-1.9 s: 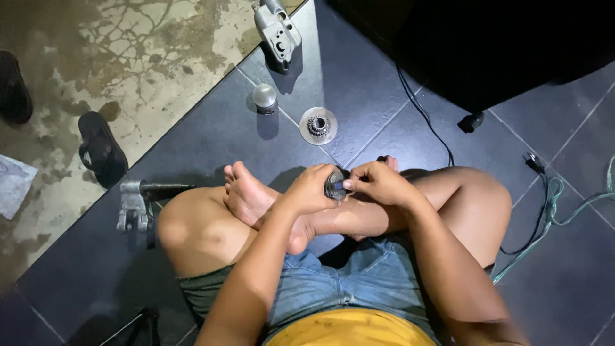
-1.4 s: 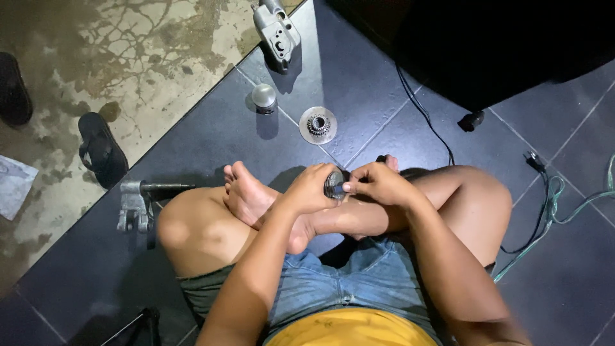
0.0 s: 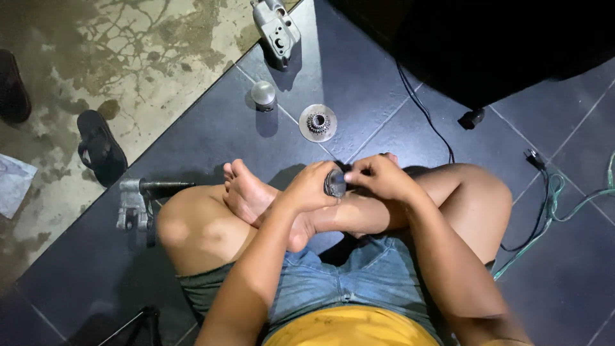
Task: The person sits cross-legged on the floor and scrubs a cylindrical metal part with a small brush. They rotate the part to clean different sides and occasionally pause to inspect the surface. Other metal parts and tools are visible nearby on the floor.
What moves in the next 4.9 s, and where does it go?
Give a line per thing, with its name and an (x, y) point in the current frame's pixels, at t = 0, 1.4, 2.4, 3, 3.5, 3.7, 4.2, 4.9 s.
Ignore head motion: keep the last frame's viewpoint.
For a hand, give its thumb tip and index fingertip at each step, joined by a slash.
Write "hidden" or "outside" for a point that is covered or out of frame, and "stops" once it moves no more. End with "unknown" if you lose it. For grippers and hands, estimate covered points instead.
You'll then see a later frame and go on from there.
small blue brush: (343, 178) (345, 177) (346, 178) (342, 191) (341, 185) (342, 170) (342, 182) (344, 171)

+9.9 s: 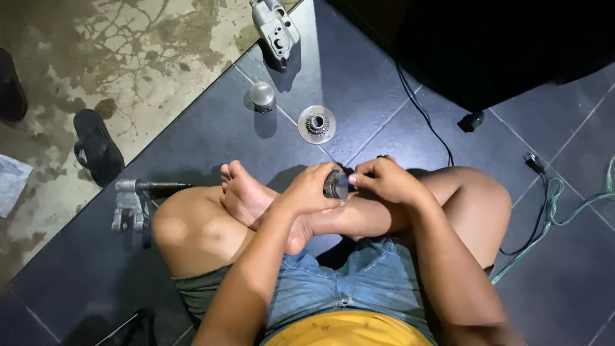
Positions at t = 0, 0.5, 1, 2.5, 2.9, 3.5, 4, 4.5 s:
small blue brush: (346, 181) (346, 186) (346, 174) (344, 196) (346, 177) (343, 184) (342, 185) (340, 193)
left hand: (342, 203)/(340, 172) (338, 205)/(342, 174) (337, 203)/(341, 172) (343, 203)/(340, 173) (341, 205)/(337, 171) (343, 200)/(336, 174) (347, 207)/(342, 175) (350, 213)/(345, 184)
right hand: (351, 180)/(354, 184) (351, 186)/(356, 190) (351, 174)/(358, 176) (349, 195)/(353, 198) (350, 177)/(355, 183) (347, 186)/(349, 191) (347, 185)/(351, 185) (346, 191)/(353, 191)

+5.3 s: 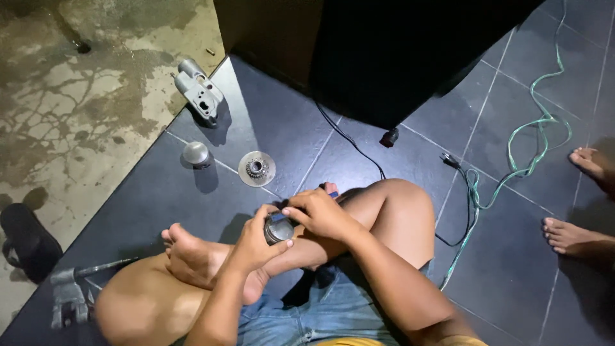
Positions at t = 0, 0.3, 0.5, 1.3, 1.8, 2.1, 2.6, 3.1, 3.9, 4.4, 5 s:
left hand: (292, 242)/(278, 211) (287, 242)/(282, 213) (286, 243)/(281, 213) (287, 240)/(282, 214) (287, 242)/(283, 217) (289, 241)/(284, 216) (288, 242)/(284, 217) (289, 245)/(286, 220) (293, 250)/(284, 221) (295, 248)/(289, 222) (293, 245)/(286, 217)
right hand: (284, 212)/(294, 212) (287, 217)/(296, 215) (286, 218)/(292, 214) (281, 222)/(286, 221) (284, 218)/(294, 217) (285, 216)/(294, 216) (286, 220)/(294, 220) (288, 219)/(298, 219) (284, 221)/(292, 219) (288, 221)/(295, 222) (288, 225)/(292, 224)

